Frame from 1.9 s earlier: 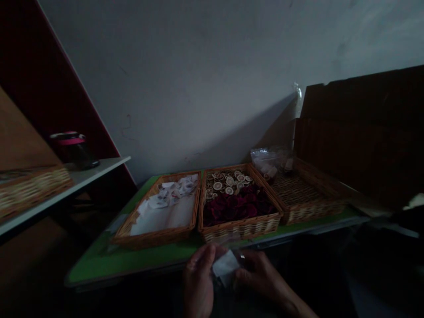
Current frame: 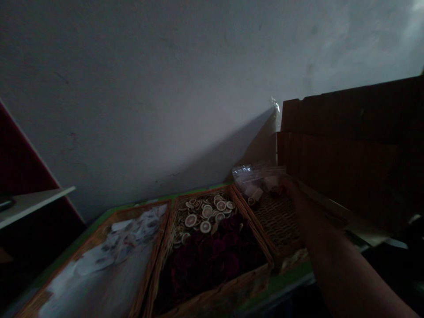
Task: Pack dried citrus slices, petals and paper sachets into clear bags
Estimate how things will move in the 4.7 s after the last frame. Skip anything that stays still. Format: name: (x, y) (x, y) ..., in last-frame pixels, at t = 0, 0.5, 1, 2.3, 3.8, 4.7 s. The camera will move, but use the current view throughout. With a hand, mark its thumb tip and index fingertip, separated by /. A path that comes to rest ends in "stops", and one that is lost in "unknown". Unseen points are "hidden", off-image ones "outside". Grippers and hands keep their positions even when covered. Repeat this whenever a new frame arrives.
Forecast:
clear zip bag: hidden hidden hidden (108, 301) outside outside

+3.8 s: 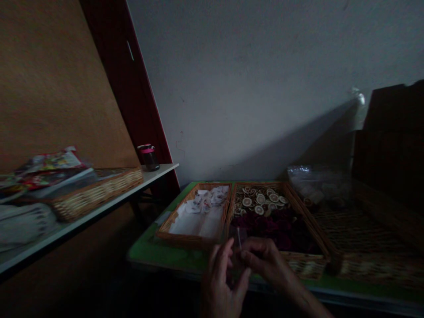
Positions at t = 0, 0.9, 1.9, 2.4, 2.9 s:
clear zip bag: (237, 254) (232, 306) (243, 314) outside outside
left hand: (240, 267)/(233, 240) (219, 279)/(220, 278) outside outside outside/(233, 282)
right hand: (240, 252)/(238, 264) (220, 311)/(240, 303) (252, 294)/(255, 307) outside outside

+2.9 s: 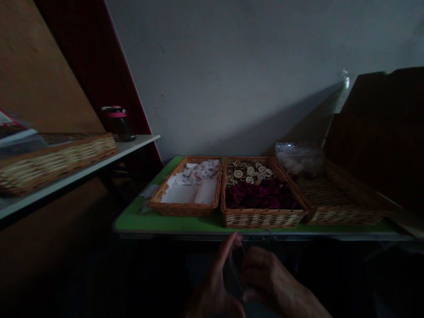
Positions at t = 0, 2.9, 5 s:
right hand: (245, 311)/(246, 296) (253, 183)/(251, 184) (246, 161)/(247, 163)

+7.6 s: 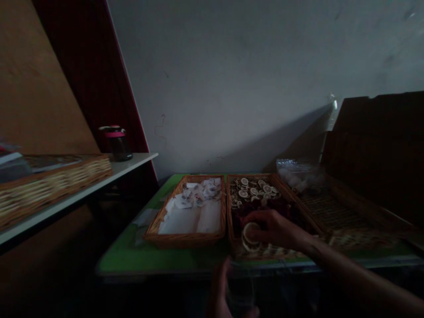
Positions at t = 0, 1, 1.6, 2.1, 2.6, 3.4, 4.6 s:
clear zip bag: (241, 290) (262, 304) (231, 291) hidden hidden (237, 300) (274, 310)
white paper sachet: hidden hidden hidden (198, 189) (196, 183) (233, 280) (274, 312)
left hand: (245, 303)/(226, 259) (273, 294)/(239, 261) (239, 291)/(217, 251) unknown
right hand: (249, 235)/(243, 230) outside/(271, 297) (244, 229)/(243, 234) (198, 195)/(196, 192) (201, 182)/(204, 186) (243, 277)/(243, 283) (286, 282)/(281, 274)

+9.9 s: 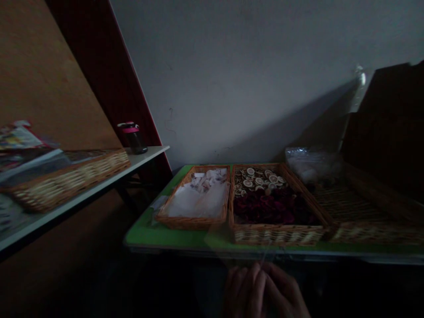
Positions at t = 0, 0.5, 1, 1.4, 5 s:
clear zip bag: (262, 269) (264, 281) (257, 283) (257, 286) hidden
left hand: (258, 286)/(259, 274) (261, 283)/(258, 268) (254, 274)/(255, 270) (244, 282)/(255, 285) unknown
right hand: (264, 281)/(255, 270) (264, 285)/(270, 299) (261, 298)/(269, 306) (258, 295)/(271, 307) (266, 194)/(256, 194)

